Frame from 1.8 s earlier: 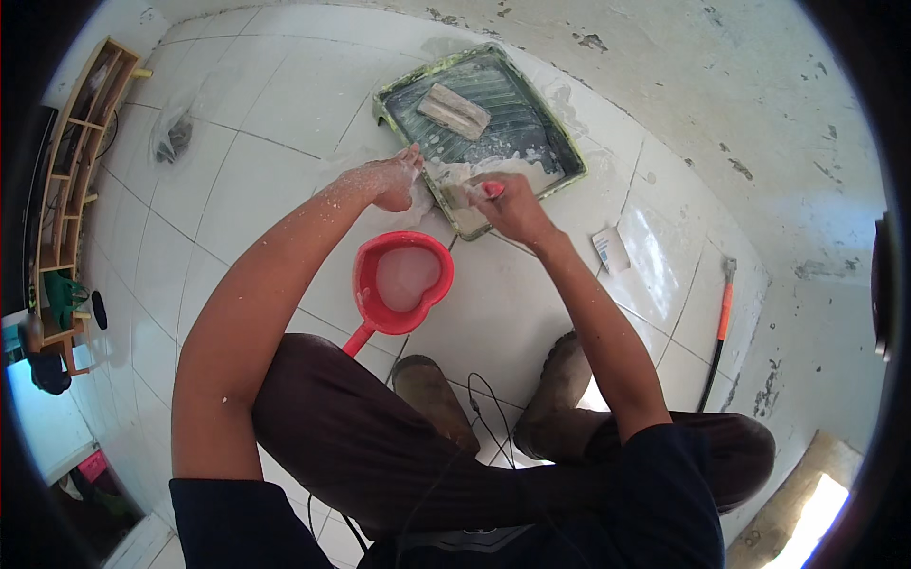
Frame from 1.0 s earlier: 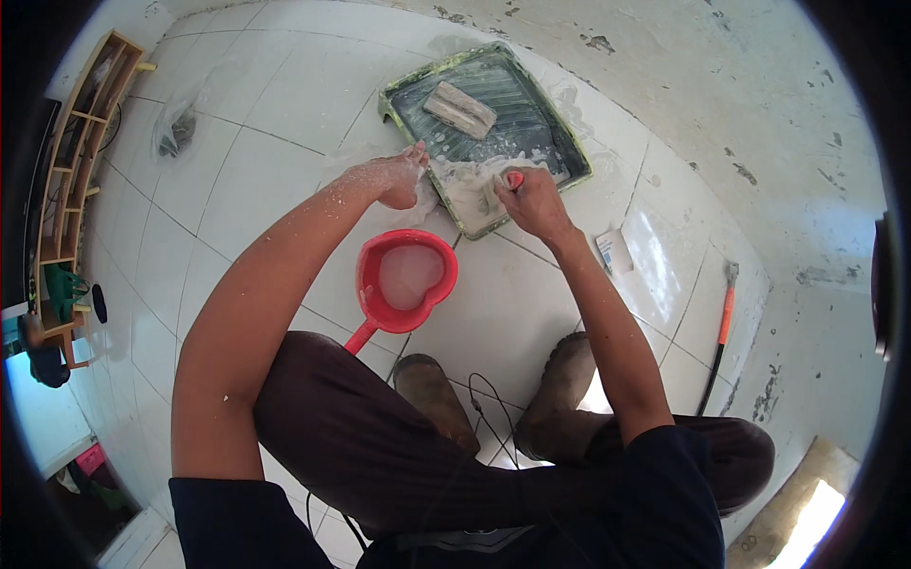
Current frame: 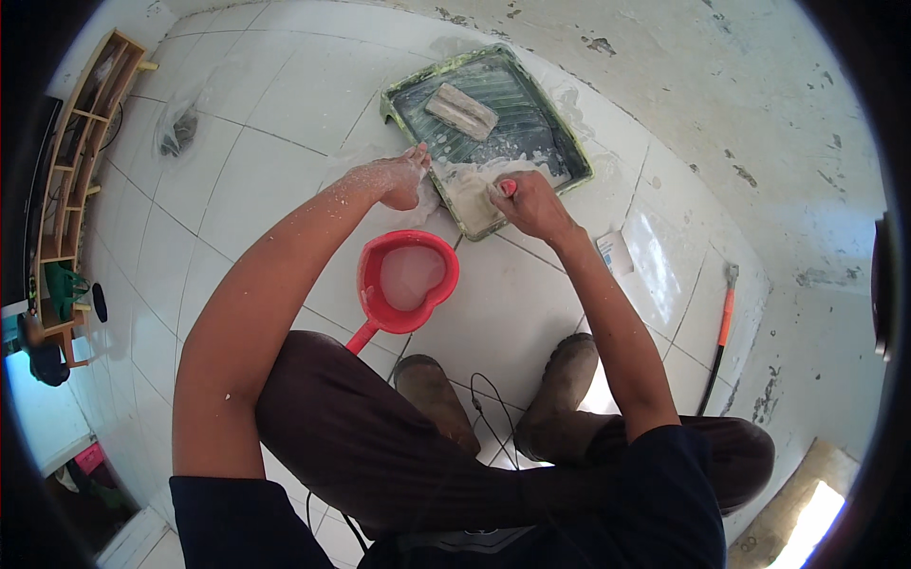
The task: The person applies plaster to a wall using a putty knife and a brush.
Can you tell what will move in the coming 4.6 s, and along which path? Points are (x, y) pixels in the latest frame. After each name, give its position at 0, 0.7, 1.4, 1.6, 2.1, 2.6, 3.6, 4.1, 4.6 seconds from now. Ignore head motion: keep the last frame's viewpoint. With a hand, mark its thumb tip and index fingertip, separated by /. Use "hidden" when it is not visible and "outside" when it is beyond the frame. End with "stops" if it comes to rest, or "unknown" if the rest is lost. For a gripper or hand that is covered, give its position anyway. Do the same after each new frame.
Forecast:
paintbrush with red handle: (497, 192) (487, 181) (472, 189) (478, 195) (479, 191) (512, 189) (487, 209) (491, 207) (515, 179)
right hand: (491, 198)/(503, 196) (481, 191)/(498, 193) (471, 196)/(486, 199) (474, 199)/(489, 201) (476, 194)/(493, 198) (514, 185)/(523, 190) (489, 211)/(478, 199) (488, 213)/(487, 207) (512, 178)/(517, 187)

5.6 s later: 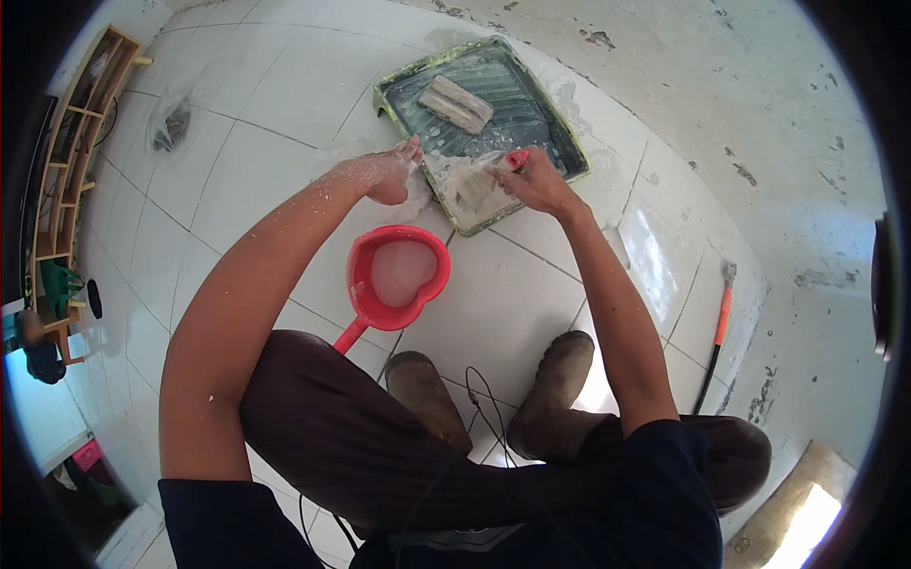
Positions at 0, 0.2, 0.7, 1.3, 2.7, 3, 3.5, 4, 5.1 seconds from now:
paintbrush with red handle: (497, 171) (494, 180) (488, 180) (479, 203) (517, 175) (505, 175) (502, 164) (477, 201) (509, 172)
right hand: (491, 177)/(501, 183) (485, 180)/(498, 187) (483, 189)/(497, 188) (481, 203)/(489, 198) (510, 172)/(518, 185) (496, 171)/(508, 182) (495, 168)/(501, 176) (486, 207)/(476, 198) (506, 174)/(523, 180)

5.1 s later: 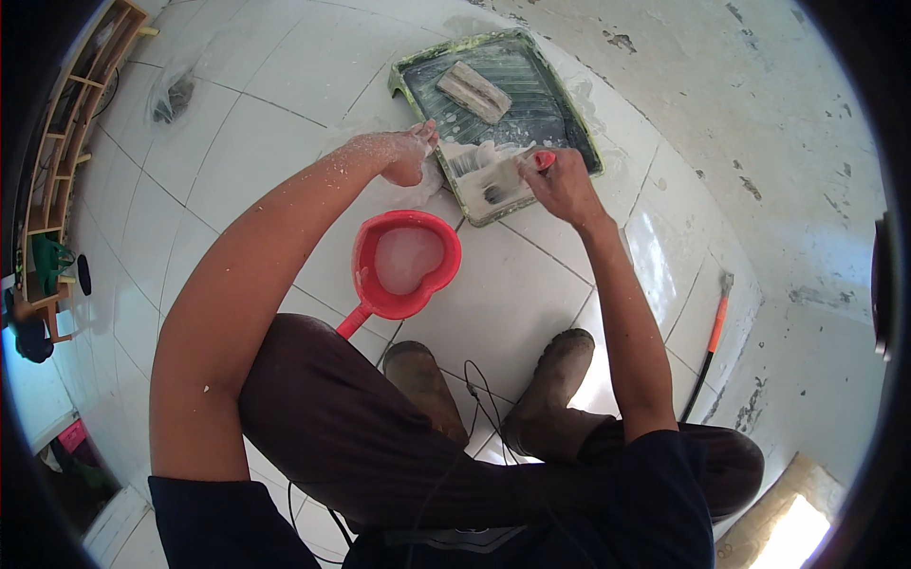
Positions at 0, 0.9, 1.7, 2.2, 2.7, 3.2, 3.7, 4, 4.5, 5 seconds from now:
paintbrush with red handle: (524, 166) (502, 174) (515, 175) (521, 175) (524, 171) (517, 177) (510, 165) (519, 170) (513, 188) (518, 178)
right hand: (520, 169)/(536, 176) (500, 173)/(506, 178) (506, 175)/(512, 185) (513, 171)/(520, 180) (521, 168)/(530, 176) (510, 181)/(516, 185) (507, 172)/(512, 176) (512, 180)/(509, 175) (507, 192)/(500, 184) (519, 183)/(530, 186)

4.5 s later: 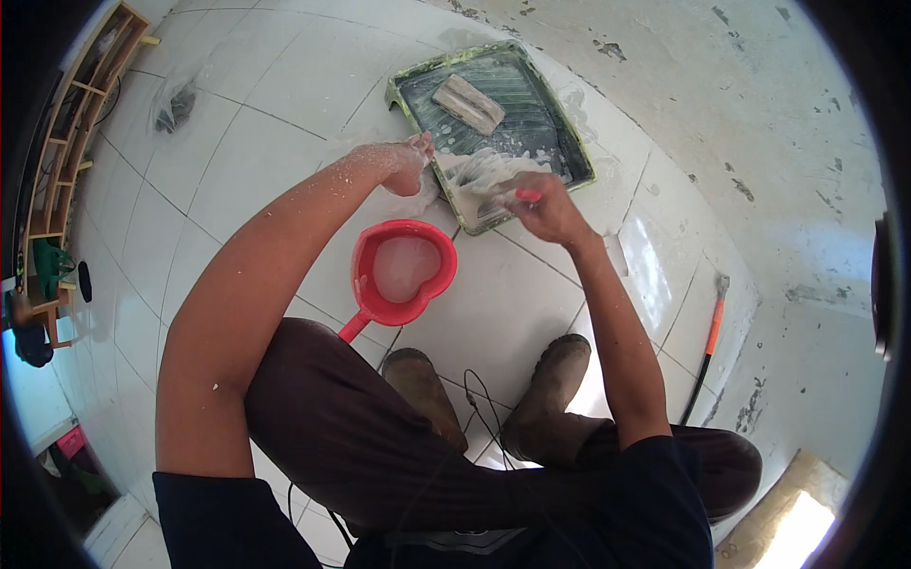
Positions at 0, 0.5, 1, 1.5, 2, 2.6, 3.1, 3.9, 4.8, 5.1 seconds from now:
paintbrush with red handle: (508, 196) (513, 186) (512, 179) (484, 214) (520, 174) (532, 181) (547, 159) (554, 188) (548, 185) (559, 189)
rectangular plastering trowel: (468, 104) (468, 104) (468, 104) (468, 104) (468, 104) (474, 101) (477, 70) (446, 162) (490, 160) (499, 174)
right hand: (502, 200)/(496, 192) (514, 191)/(525, 194) (500, 185)/(515, 195) (490, 210)/(484, 202) (522, 174)/(525, 181) (532, 180)/(530, 188) (544, 164)/(537, 160) (582, 185)/(559, 182) (569, 221)/(562, 193) (580, 218)/(571, 187)

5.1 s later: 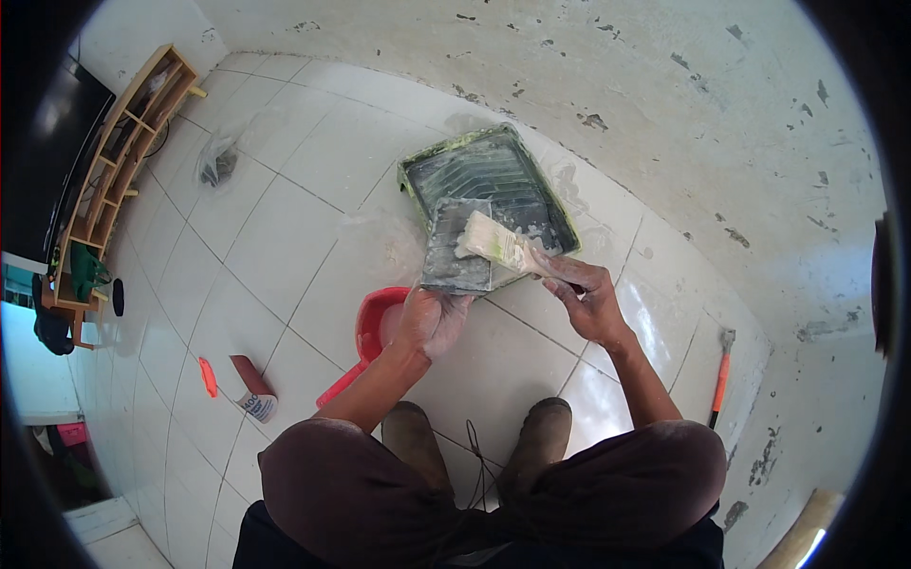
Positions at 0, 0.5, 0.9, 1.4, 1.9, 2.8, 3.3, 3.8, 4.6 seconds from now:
paintbrush with red handle: (525, 257) (529, 262) (543, 261) (530, 248) (541, 267) (535, 272) (516, 266) stops
rectangular plastering trowel: (458, 246) (460, 251) (444, 233) (457, 240) (448, 239) (442, 235) (450, 237) (511, 79) hidden
left hand: (447, 260)/(456, 243) (448, 268)/(459, 253) (432, 255)/(442, 238) (433, 262)/(453, 242) (429, 260)/(448, 240) (424, 260)/(438, 240) (424, 261)/(441, 243) (462, 113)/(499, 86) unknown
right hand: (548, 283)/(538, 255) (554, 288)/(542, 261) (565, 287)/(556, 262) (553, 248)/(533, 272) (560, 264)/(547, 286) (548, 281)/(535, 272) (530, 279)/(524, 267) (664, 209)/(653, 185) unknown

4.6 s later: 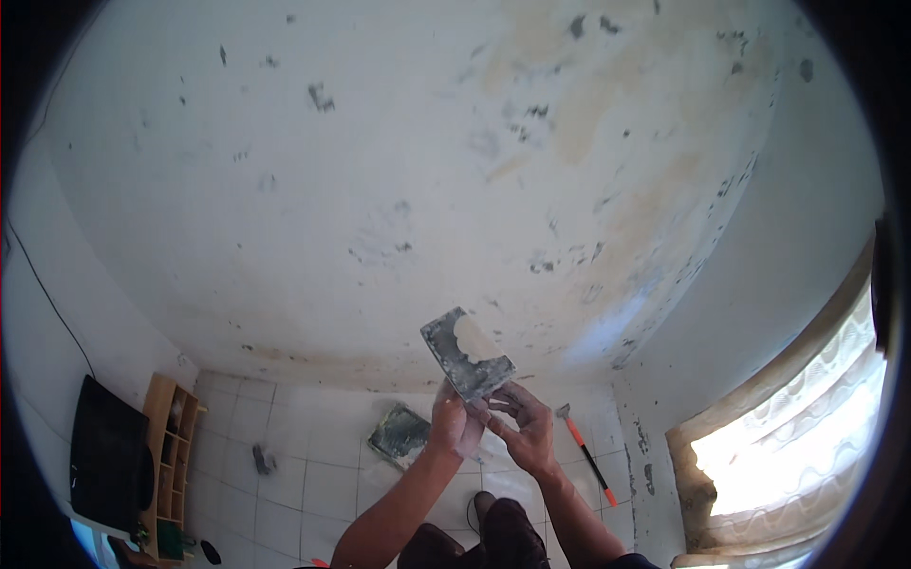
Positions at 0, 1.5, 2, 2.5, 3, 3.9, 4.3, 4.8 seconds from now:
rectangular plastering trowel: (467, 354) (489, 202) (486, 196) (482, 192) (500, 85) outside outside outside
left hand: (470, 380)/(479, 364) (465, 237)/(462, 215) (472, 228)/(468, 211) (376, 233)/(383, 216) (306, 66)/(307, 63) (323, 75)/(318, 68) stops
right hand: (485, 416)/(494, 383) (523, 220)/(519, 196) (502, 217)/(495, 199) (484, 217)/(480, 184) (503, 102)/(498, 84) outside outside outside

